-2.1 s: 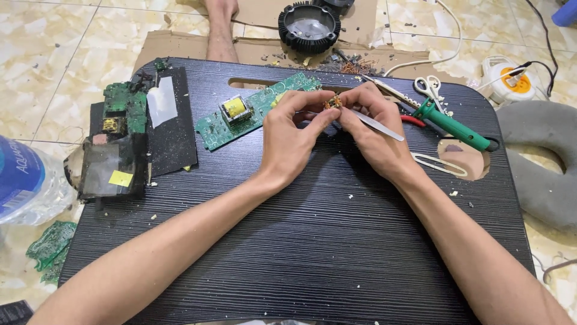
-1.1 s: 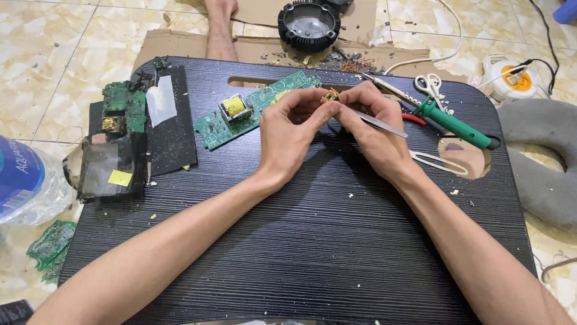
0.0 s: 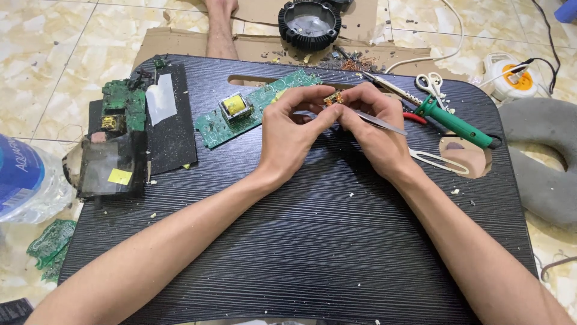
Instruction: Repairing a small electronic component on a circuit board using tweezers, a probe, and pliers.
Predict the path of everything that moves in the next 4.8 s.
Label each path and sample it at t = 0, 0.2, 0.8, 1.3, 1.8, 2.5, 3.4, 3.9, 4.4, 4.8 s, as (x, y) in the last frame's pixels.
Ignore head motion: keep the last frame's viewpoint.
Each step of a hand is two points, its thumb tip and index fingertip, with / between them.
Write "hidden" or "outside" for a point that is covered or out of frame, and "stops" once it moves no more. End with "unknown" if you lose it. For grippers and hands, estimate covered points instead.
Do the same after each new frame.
small copper-wound transformer: (334, 98) (333, 101) (332, 99) (330, 99) (320, 102) (321, 102) (319, 102) (320, 102) (323, 103) (325, 105)
curved metal tweezers: (361, 114) (361, 114) (366, 111) (368, 109) (371, 106) (378, 109) (375, 113) (371, 117) (374, 114) (379, 110)
left hand: (343, 110)/(333, 92) (342, 112)/(332, 89) (327, 104)/(326, 80) (333, 108)/(334, 77) (331, 112)/(326, 89) (335, 110)/(321, 93) (329, 110)/(314, 98) (329, 109)/(315, 99) (334, 109)/(318, 98) (335, 113)/(320, 99)
right hand: (330, 110)/(335, 102) (329, 112)/(335, 103) (340, 98)/(341, 96) (341, 102)/(345, 94) (352, 99)/(356, 90) (349, 104)/(354, 95) (341, 104)/(350, 97) (339, 107)/(349, 102) (340, 107)/(352, 102) (347, 104)/(357, 100)

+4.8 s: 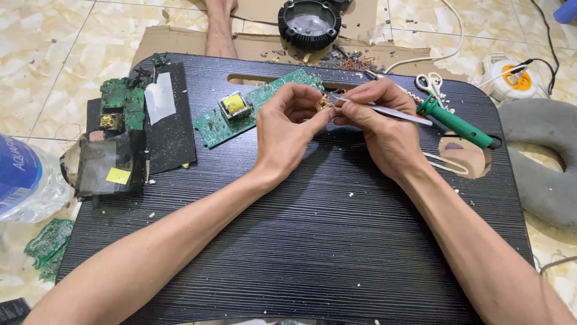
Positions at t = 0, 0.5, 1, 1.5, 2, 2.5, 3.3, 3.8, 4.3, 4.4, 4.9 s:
right hand: (347, 103)/(357, 99) (347, 107)/(354, 95) (339, 111)/(348, 101) (339, 107)/(346, 91) (338, 106)/(347, 100) stops

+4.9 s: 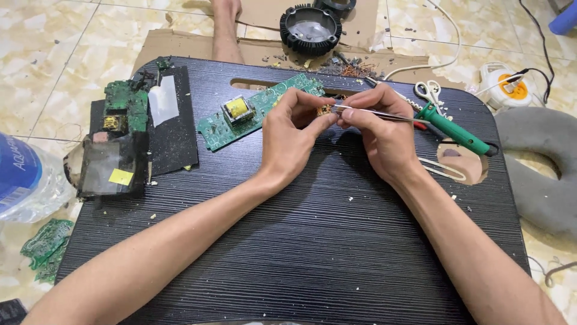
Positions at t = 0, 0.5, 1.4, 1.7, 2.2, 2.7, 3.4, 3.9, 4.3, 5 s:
small copper-wound transformer: (325, 110) (320, 110) (323, 108) (324, 106) (328, 109) (330, 107) (329, 109) (328, 103) (326, 98) (328, 106)
right hand: (343, 111)/(354, 106) (338, 112)/(349, 104) (346, 110)/(348, 101) (353, 106)/(354, 98) (350, 111)/(353, 101) (356, 109)/(355, 99) (350, 115)/(352, 102) (357, 105)/(356, 96) (354, 104)/(355, 94) (355, 107)/(361, 100)

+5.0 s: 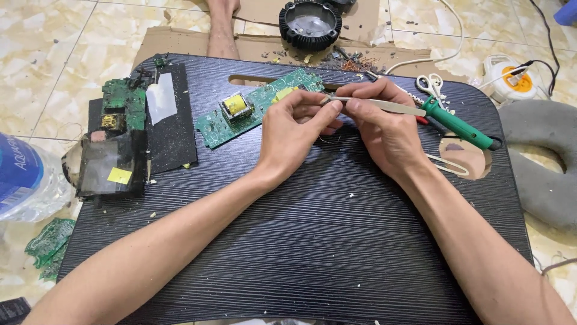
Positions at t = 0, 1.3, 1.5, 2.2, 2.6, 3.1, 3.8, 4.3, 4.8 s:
left hand: (339, 105)/(330, 101) (339, 111)/(332, 94) (343, 110)/(336, 93) (335, 107)/(327, 86) (335, 109)/(327, 88) (337, 110)/(328, 89) (335, 106)/(334, 86) (335, 103)/(327, 91) (336, 104)/(329, 92)
right hand: (352, 102)/(358, 95) (357, 95)/(365, 92) (362, 94)/(369, 88) (362, 88)/(362, 86) (359, 90)/(360, 89) (362, 90)/(361, 89) (362, 89)/(361, 87) (357, 93)/(361, 87) (355, 93)/(358, 89)

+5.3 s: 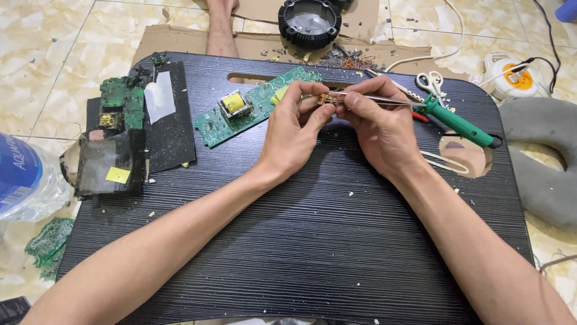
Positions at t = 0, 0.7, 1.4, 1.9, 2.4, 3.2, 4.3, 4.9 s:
left hand: (332, 105)/(326, 90) (330, 104)/(324, 91) (329, 106)/(325, 90) (329, 101)/(323, 90) (317, 92)/(329, 83) stops

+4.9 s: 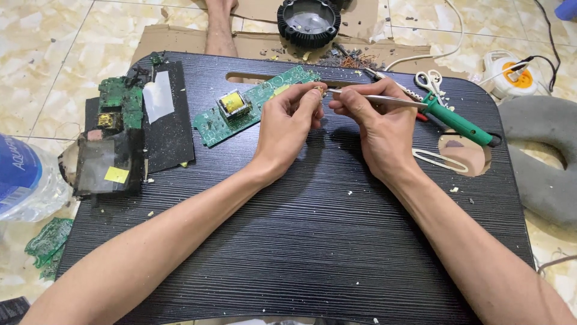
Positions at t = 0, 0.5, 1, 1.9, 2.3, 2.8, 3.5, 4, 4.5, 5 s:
left hand: (317, 95)/(329, 88) (313, 95)/(329, 86) (316, 95)/(332, 88) (316, 95)/(329, 86) (317, 97)/(330, 90) (317, 99)/(331, 83) (318, 103)/(323, 79) (322, 104)/(322, 82) stops
right hand: (344, 92)/(355, 94) (347, 90)/(351, 83) (348, 91)/(343, 83) (348, 95)/(352, 88) (348, 93)/(352, 90) (342, 100)/(351, 83) (347, 97)/(356, 86) (342, 98)/(353, 90) stops

